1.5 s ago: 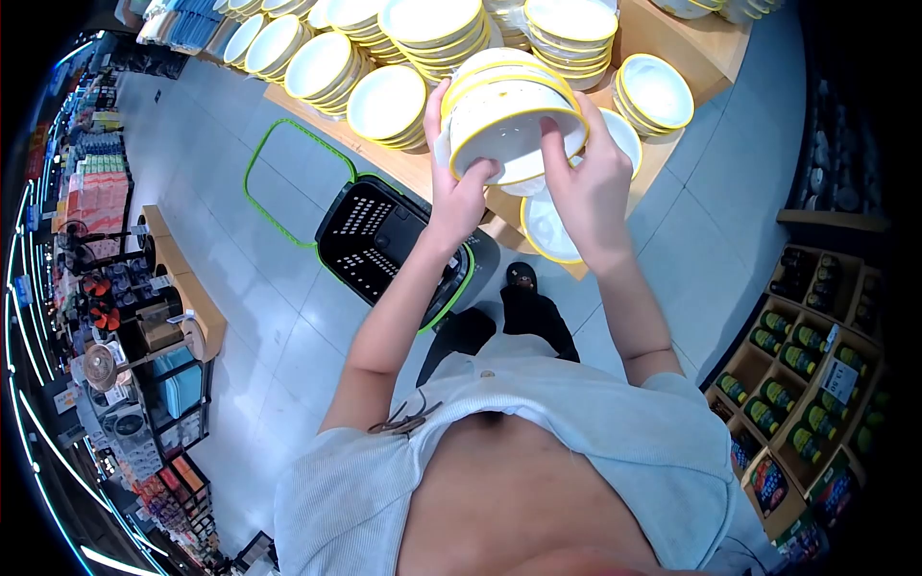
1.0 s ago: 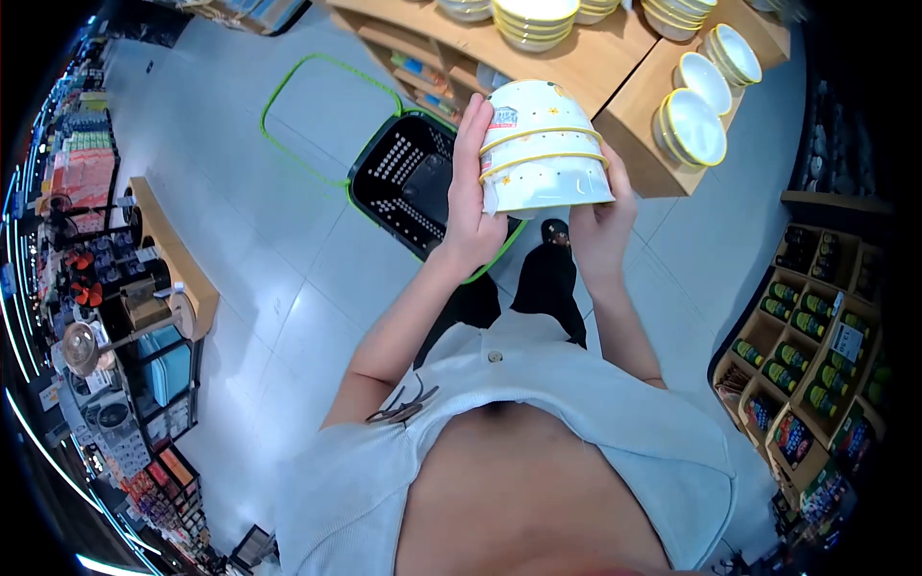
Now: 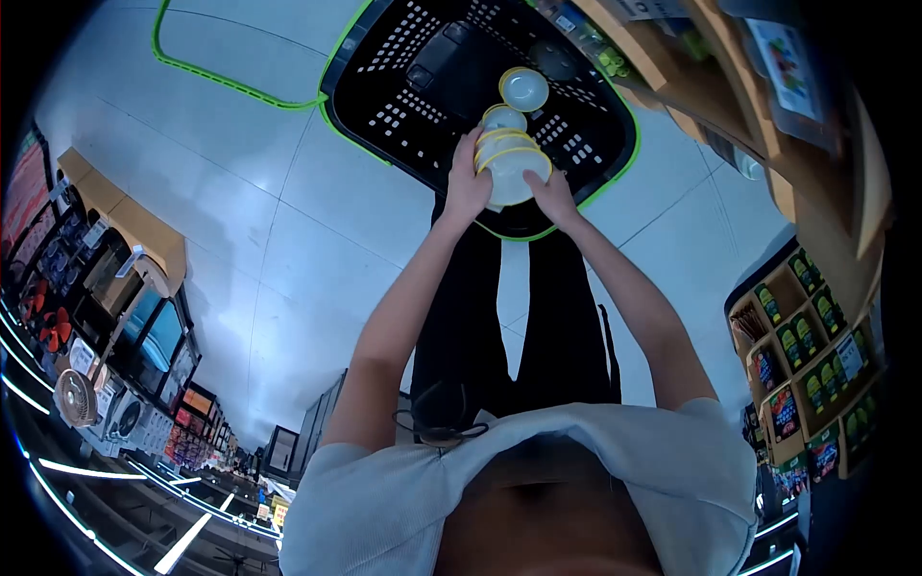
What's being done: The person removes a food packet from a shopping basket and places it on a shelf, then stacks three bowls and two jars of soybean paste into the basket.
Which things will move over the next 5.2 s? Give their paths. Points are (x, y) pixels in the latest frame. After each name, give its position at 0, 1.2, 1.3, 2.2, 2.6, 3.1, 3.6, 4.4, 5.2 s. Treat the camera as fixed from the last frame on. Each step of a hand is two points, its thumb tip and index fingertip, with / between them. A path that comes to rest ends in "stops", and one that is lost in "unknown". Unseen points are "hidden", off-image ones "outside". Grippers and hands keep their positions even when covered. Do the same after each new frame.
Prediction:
stack of yellow-rimmed white bowls: (510, 164) (472, 104) stops
left hand: (481, 168)/(480, 128) (459, 94)/(469, 76) (460, 94)/(469, 76) (391, 269)/(404, 263) (485, 344)/(496, 339) (559, 321)/(547, 315) (512, 349)/(511, 345) (355, 396)/(357, 391) (206, 303)/(211, 298)
right hand: (525, 172)/(525, 165) (474, 114)/(473, 118) (474, 114)/(472, 117) (463, 320)/(460, 310) (613, 422)/(607, 417) (610, 426)/(604, 426) (599, 410)/(595, 406) (461, 358)/(464, 349) (223, 170)/(235, 173)

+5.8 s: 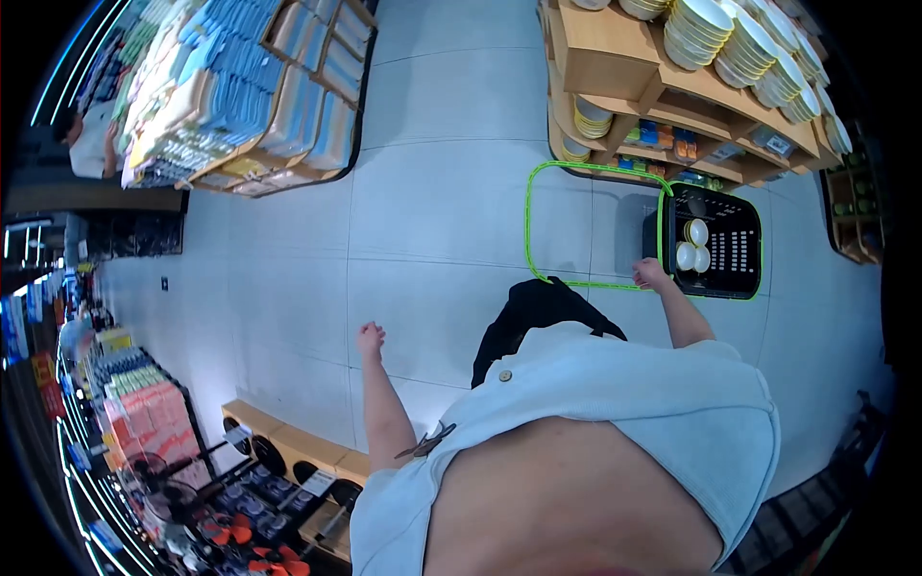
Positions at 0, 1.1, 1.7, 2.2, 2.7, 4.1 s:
stack of yellow-rimmed white bowls: (684, 255) (684, 240) (647, 246) (584, 266) (525, 290) (570, 337)
black shopping basket with green handle: (709, 242) (703, 231) (665, 233) (596, 254) (526, 284) (570, 341)
left hand: (372, 321)/(375, 323) (490, 161)/(504, 152) (462, 201)/(478, 192) (395, 267)/(410, 250) (332, 342)/(341, 320) (485, 541)/(484, 532)
right hand: (633, 266)/(634, 269) (521, 226)/(539, 228) (499, 251)/(517, 252) (412, 307)/(426, 303) (349, 365)/(358, 358) (517, 539)/(539, 551)

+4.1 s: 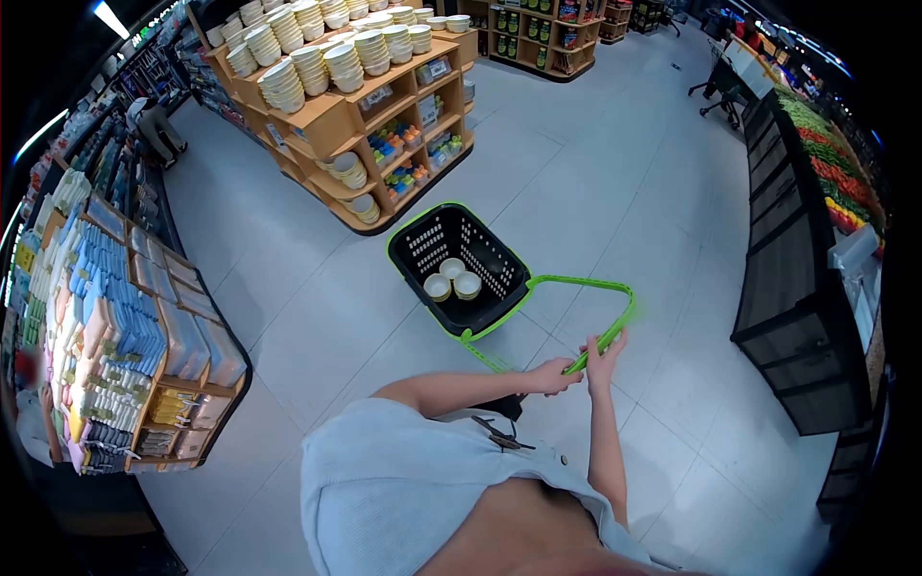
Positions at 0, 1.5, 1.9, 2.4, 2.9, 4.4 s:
stack of yellow-rimmed white bowls: (467, 285) (570, 118) (551, 104) (544, 109) (583, 93) (611, 43)
black shopping basket with green handle: (458, 271) (563, 117) (547, 106) (539, 109) (580, 92) (613, 42)
left hand: (581, 378)/(573, 381) (604, 108)/(607, 115) (587, 87)/(590, 96) (600, 105)/(597, 110) (612, 93)/(607, 91) (611, 42)/(611, 43)
right hand: (590, 340)/(619, 329) (589, 87)/(583, 100) (552, 85)/(556, 89) (561, 98)/(564, 98) (569, 83)/(575, 83) (603, 39)/(602, 42)

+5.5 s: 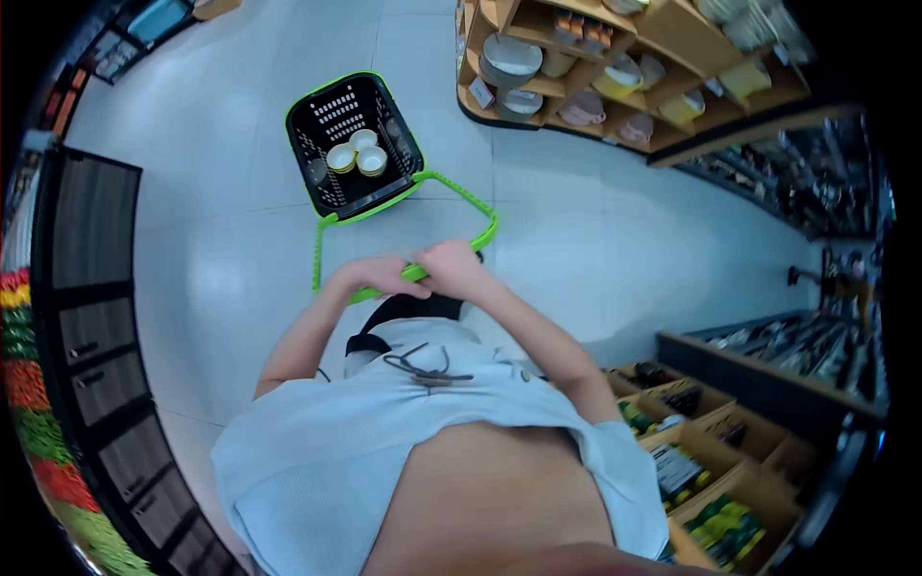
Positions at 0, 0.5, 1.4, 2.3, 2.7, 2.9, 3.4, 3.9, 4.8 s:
stack of yellow-rimmed white bowls: (372, 160) (427, 125) (576, 256) (679, 297) (694, 320) (722, 344) (722, 340) (550, 257) (550, 257)
black shopping basket with green handle: (354, 147) (411, 116) (570, 250) (679, 295) (695, 319) (725, 343) (722, 340) (572, 266) (572, 266)
left hand: (428, 298)/(412, 294) (520, 233)/(506, 214) (627, 318)/(621, 312) (694, 346)/(691, 340) (706, 354)/(701, 353) (718, 371)/(712, 380) (724, 400)/(721, 400) (735, 412)/(731, 416) (773, 484)/(772, 495)
right hand: (423, 280)/(427, 266) (529, 215)/(523, 203) (634, 298)/(631, 295) (705, 324)/(701, 318) (711, 339)/(707, 349) (723, 362)/(721, 374) (727, 376)/(723, 380) (733, 381)/(729, 384) (771, 481)/(768, 498)

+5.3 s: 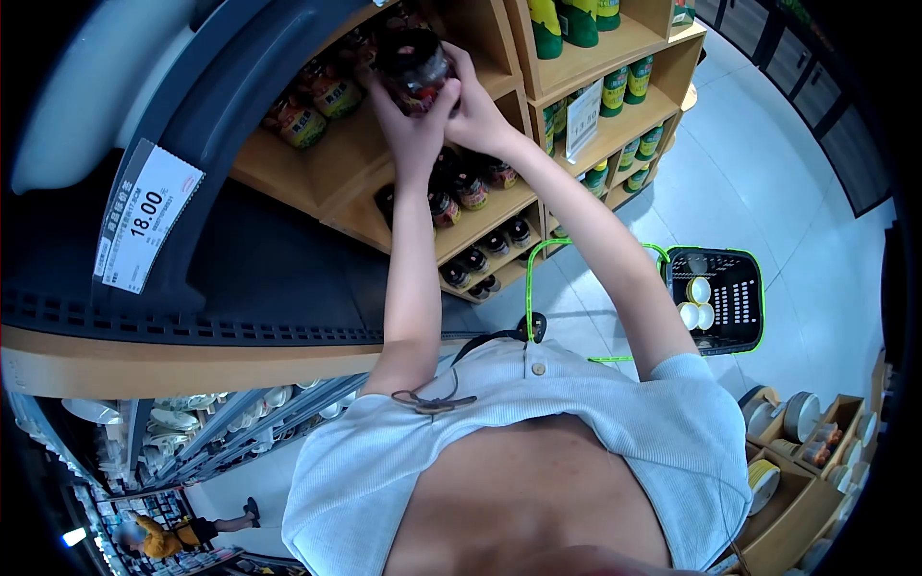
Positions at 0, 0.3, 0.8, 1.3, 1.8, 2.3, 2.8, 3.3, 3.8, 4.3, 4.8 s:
soybean paste jar with black lid: (415, 71) (522, 130) (734, 341) (774, 400) (807, 357) (758, 322) (690, 316) (669, 318) (682, 319) stops
left hand: (454, 86)/(396, 60) (543, 164)/(476, 99) (747, 392)/(749, 322) (780, 427)/(785, 388) (810, 374)/(813, 343) (772, 333)/(765, 310) (696, 326)/(697, 306) (672, 328)/(675, 310) (680, 333)/(684, 313) (713, 345)/(712, 342) (615, 447)/(609, 448)
right hand: (426, 110)/(440, 46) (486, 181)/(520, 111) (705, 386)/(746, 328) (767, 430)/(790, 395) (802, 371)/(816, 344) (756, 337)/(764, 311) (692, 320)/(687, 309) (667, 323)/(666, 314) (697, 328)/(695, 325) (774, 363)/(769, 362) (743, 354)/(738, 355)

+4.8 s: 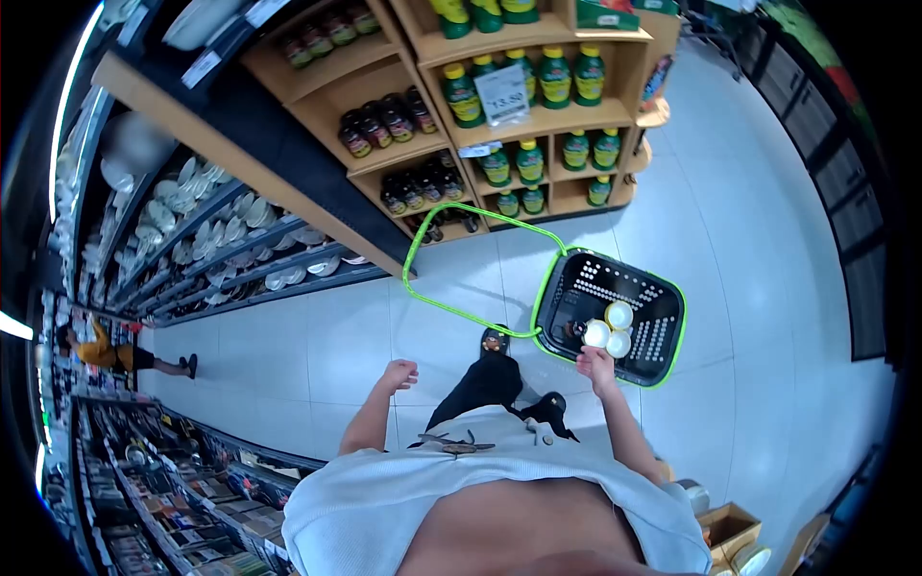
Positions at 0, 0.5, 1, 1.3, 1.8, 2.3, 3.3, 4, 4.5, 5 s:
soybean paste jar with yellow label: (362, 17) (362, 17) (362, 17) (362, 17) (362, 17) (367, 15) hidden hidden (347, 29) (347, 29)
left hand: (416, 365)/(416, 367) (370, 194)/(374, 193) (383, 188)/(384, 184) (337, 108)/(338, 105) (351, 36)/(349, 31) stops
right hand: (587, 349)/(583, 349) (508, 235)/(509, 236) (473, 208)/(472, 217) (417, 133)/(421, 135) (356, 37)/(368, 11) (364, 32)/(382, 8) (354, 33)/(378, 5) unknown

